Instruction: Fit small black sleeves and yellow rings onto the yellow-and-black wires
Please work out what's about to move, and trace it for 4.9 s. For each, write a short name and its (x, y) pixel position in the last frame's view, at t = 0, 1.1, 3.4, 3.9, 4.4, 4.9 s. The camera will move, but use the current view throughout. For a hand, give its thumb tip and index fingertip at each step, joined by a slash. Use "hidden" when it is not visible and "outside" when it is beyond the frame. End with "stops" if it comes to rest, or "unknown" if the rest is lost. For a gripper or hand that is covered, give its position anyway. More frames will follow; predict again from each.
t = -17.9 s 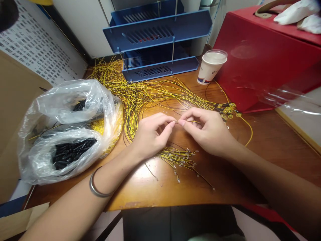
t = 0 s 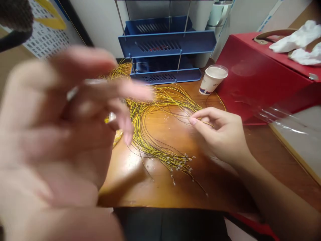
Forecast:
yellow-and-black wire: (201, 121) (200, 121) (190, 134) (188, 134) (185, 129) (188, 131)

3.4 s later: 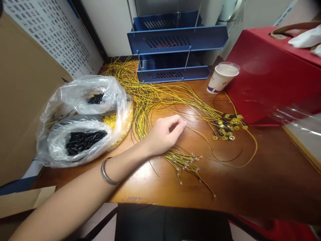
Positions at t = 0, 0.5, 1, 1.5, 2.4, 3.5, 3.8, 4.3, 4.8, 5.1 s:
yellow-and-black wire: (199, 133) (196, 132) (193, 127) (196, 129) stops
left hand: (187, 124)/(181, 134) (186, 124)/(179, 134) (182, 120)/(178, 130) (185, 126)/(182, 134) (182, 124)/(180, 131) (180, 122)/(180, 127) (178, 127)/(186, 117) (178, 128)/(184, 126) (179, 127)/(181, 129) (180, 126)/(179, 128)

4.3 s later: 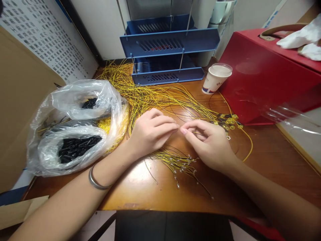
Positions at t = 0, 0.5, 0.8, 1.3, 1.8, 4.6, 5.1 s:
left hand: (174, 131)/(179, 128) (175, 129)/(177, 131) (175, 129)/(174, 131) (176, 133)/(178, 130) (178, 131)/(177, 132) stops

